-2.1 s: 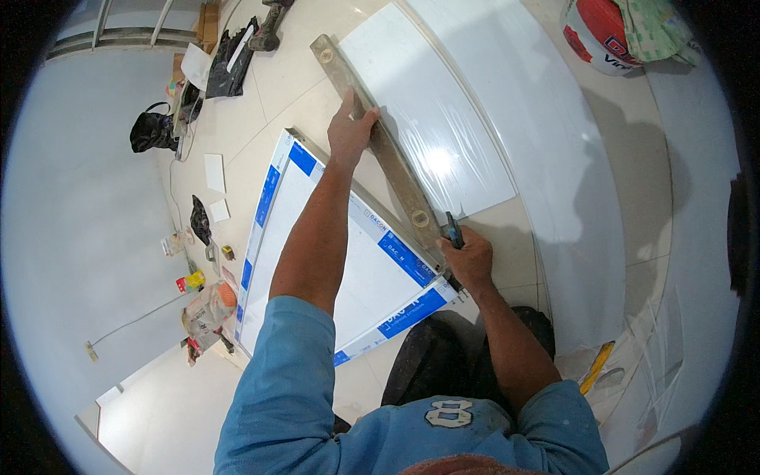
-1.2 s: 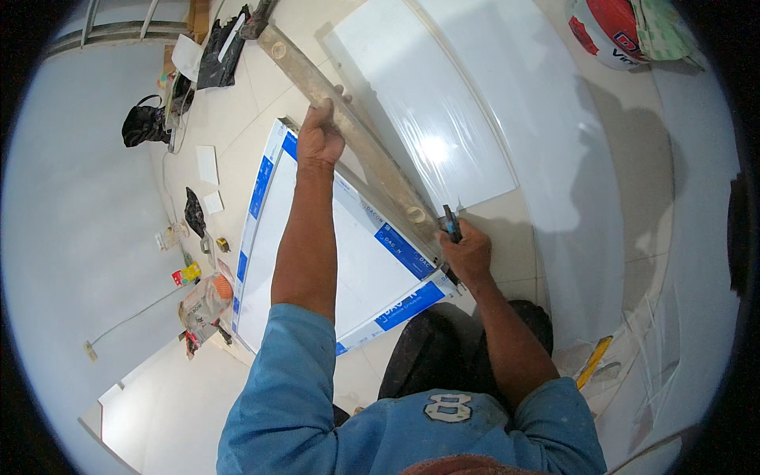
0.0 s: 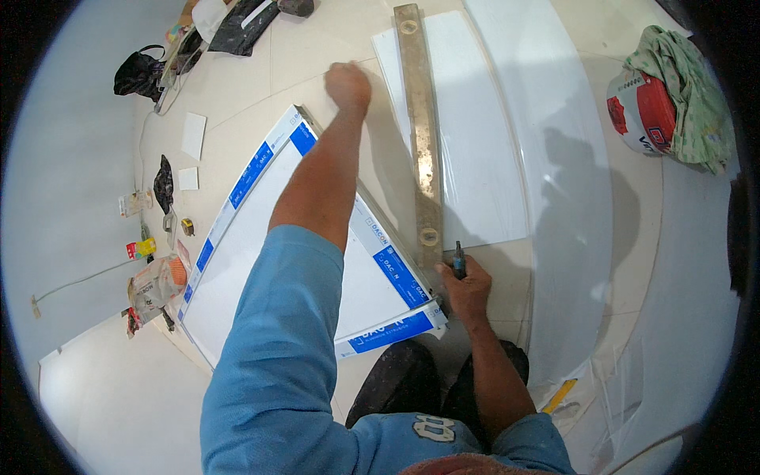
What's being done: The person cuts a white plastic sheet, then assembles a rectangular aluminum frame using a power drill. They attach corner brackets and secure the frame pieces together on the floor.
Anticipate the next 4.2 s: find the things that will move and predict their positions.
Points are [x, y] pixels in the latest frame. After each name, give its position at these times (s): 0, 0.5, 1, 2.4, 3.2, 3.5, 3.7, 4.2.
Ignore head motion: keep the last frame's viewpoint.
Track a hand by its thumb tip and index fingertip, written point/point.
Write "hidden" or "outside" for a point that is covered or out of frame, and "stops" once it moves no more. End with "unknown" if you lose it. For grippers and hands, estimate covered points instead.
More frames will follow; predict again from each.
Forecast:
long metal spirit level: [424, 137] [414, 148] [404, 153] [408, 165] [411, 170] [410, 168] [407, 154] [408, 154]
left hand: [349, 69]/[345, 68] [425, 105]/[382, 98] [400, 104]/[384, 111] [407, 107]/[379, 69] [400, 103]/[380, 74] [404, 105]/[391, 86] [396, 102]/[378, 70] [399, 107]/[382, 76]

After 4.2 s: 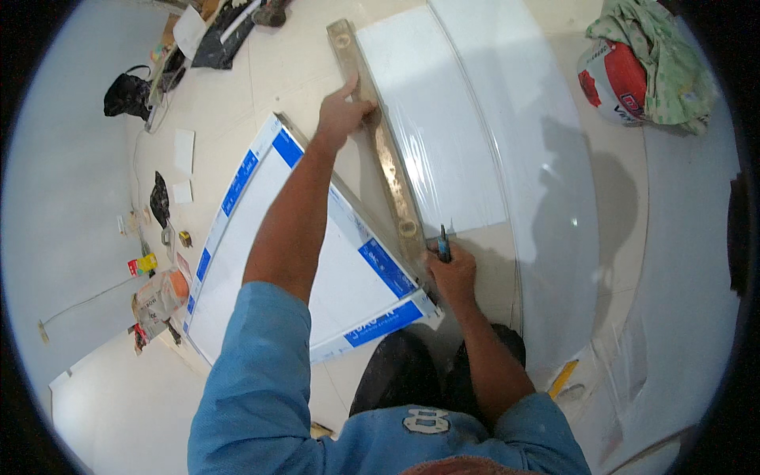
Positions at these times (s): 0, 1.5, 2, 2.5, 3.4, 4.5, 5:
long metal spirit level: [385, 148] [387, 134] [386, 132] [386, 131] [385, 131] [389, 136] [388, 139]
blue and black utility knife: [444, 247] [362, 36] [368, 30] [365, 33] [361, 33] [396, 114] [415, 160]
left hand: [373, 105]/[355, 76] [391, 117]/[365, 75] [391, 117]/[366, 76] [393, 118]/[365, 75] [391, 117]/[366, 78] [390, 113]/[368, 74] [382, 109]/[359, 68]
right hand: [427, 253]/[431, 256] [364, 50]/[373, 44] [367, 34]/[383, 40] [365, 42]/[379, 42] [363, 43]/[371, 41] [393, 129]/[403, 116] [410, 180]/[418, 158]

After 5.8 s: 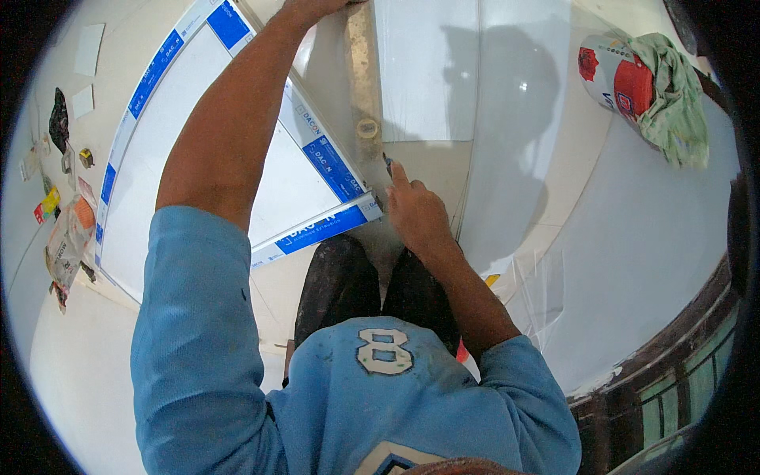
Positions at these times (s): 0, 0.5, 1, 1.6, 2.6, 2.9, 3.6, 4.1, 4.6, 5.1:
long metal spirit level: [361, 42] [449, 69] [537, 119] [542, 140] [551, 130] stops
blue and black utility knife: [388, 166] [463, 117] [514, 190] [516, 175] [526, 169] stops
short white plastic panel: [423, 42] [423, 42] [423, 42] [433, 34] [377, 385] [397, 410] [483, 437] [541, 297] [516, 259] [530, 239]
narrow white plastic strip: hidden hidden hidden hidden hidden [335, 462] [359, 454] [240, 319] [213, 328] [202, 347]
left hand: [363, 1]/outside [445, 29]/outside [388, 74]/[348, 76] [406, 64]/[395, 66] [303, 439]/[364, 413] [350, 462]/[354, 433] [382, 440]/[372, 415] [213, 316]/[229, 309] [206, 324]/[216, 327] [203, 344]/[205, 329]
right hand: [389, 194]/[401, 164] [436, 149]/[469, 142] [507, 203]/[526, 203] [508, 197]/[531, 198] [447, 348]/[421, 300] [464, 357]/[459, 315] [518, 405]/[541, 386] [557, 284]/[571, 278] [526, 246]/[538, 245] [523, 226]/[534, 226]

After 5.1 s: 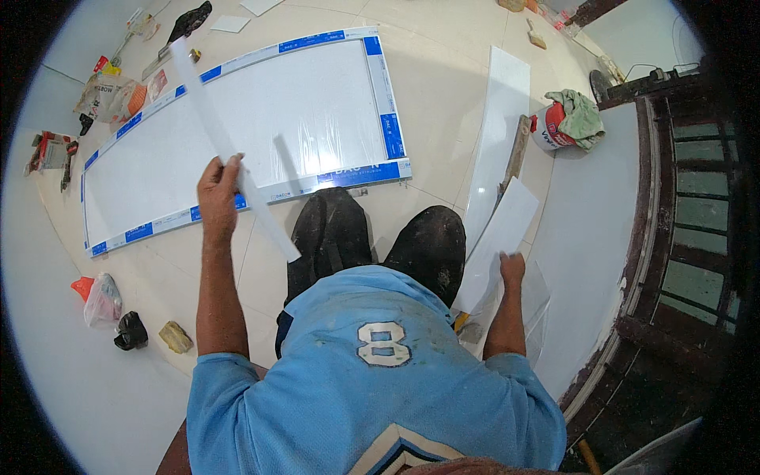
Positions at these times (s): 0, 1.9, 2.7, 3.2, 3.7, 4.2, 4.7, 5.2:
narrow white plastic strip: [230, 160] [478, 177] [467, 147] [460, 109] [456, 73] stops
left hand: [234, 160]/[242, 159] [335, 216]/[336, 210] [330, 214]/[331, 207] [273, 226]/[269, 224] [289, 248]/[267, 248] [280, 256]/[269, 254] [332, 54]/[314, 42] [321, 58]/[313, 60]
right hand: [500, 253]/[508, 258] [469, 190]/[473, 197] [462, 168]/[474, 165] [456, 138]/[466, 140] [454, 186]/[462, 185] [636, 246]/[649, 257] [454, 23]/[450, 13] [421, 0]/outside

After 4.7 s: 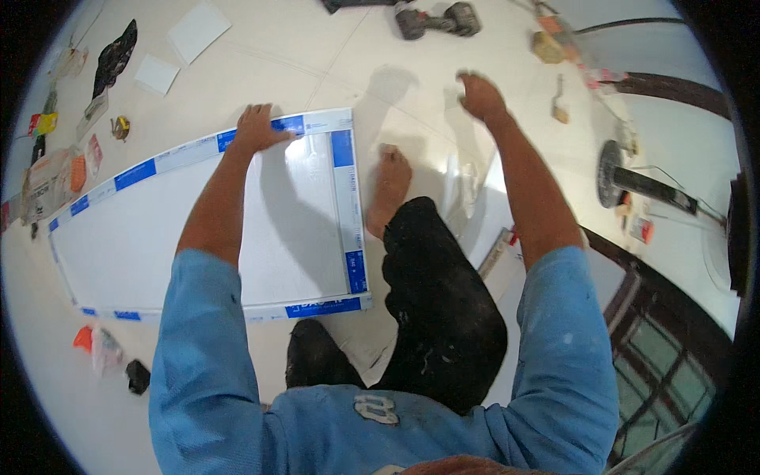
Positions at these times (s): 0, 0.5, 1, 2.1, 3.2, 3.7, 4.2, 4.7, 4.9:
black cordless drill: [437, 21] [437, 26] [425, 20] [370, 61] [372, 71] stops
left hand: [290, 138]/[267, 108] [276, 130]/[267, 133] stops
right hand: [465, 96]/[463, 77] [427, 31]/[419, 12] [409, 12]/[411, 3] [372, 77]/[371, 62] [378, 87]/[373, 66] [375, 81]/[377, 64] [374, 82]/[378, 64] [363, 78]/[368, 77] [364, 80]/[375, 71]

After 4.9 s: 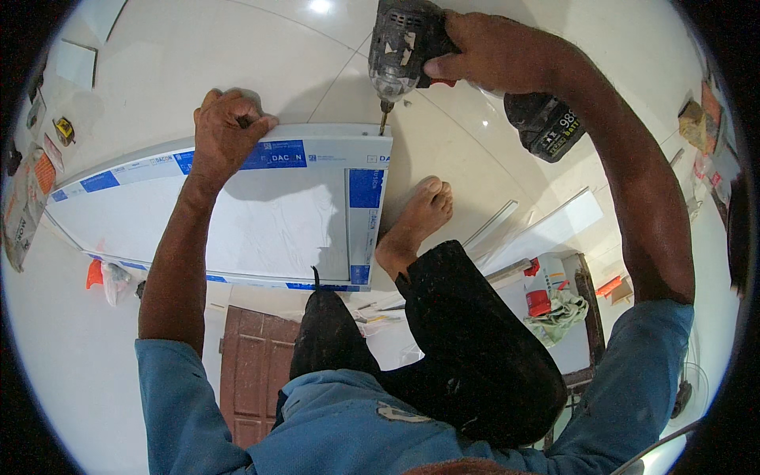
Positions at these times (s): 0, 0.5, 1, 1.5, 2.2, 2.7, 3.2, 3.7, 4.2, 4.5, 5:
black cordless drill: [452, 67] [453, 66] [453, 66] [452, 65] [447, 62] [444, 56] [443, 53] [444, 50] [445, 48] [442, 44] [442, 36]
right hand: [433, 82]/[459, 44] [461, 83]/[472, 37] [463, 87]/[478, 39] [464, 84]/[479, 32] [458, 83]/[468, 35] [451, 78]/[462, 31] [449, 73]/[457, 28] [445, 74]/[452, 23] [446, 70]/[453, 24] [443, 68]/[452, 33] [440, 63]/[453, 37]

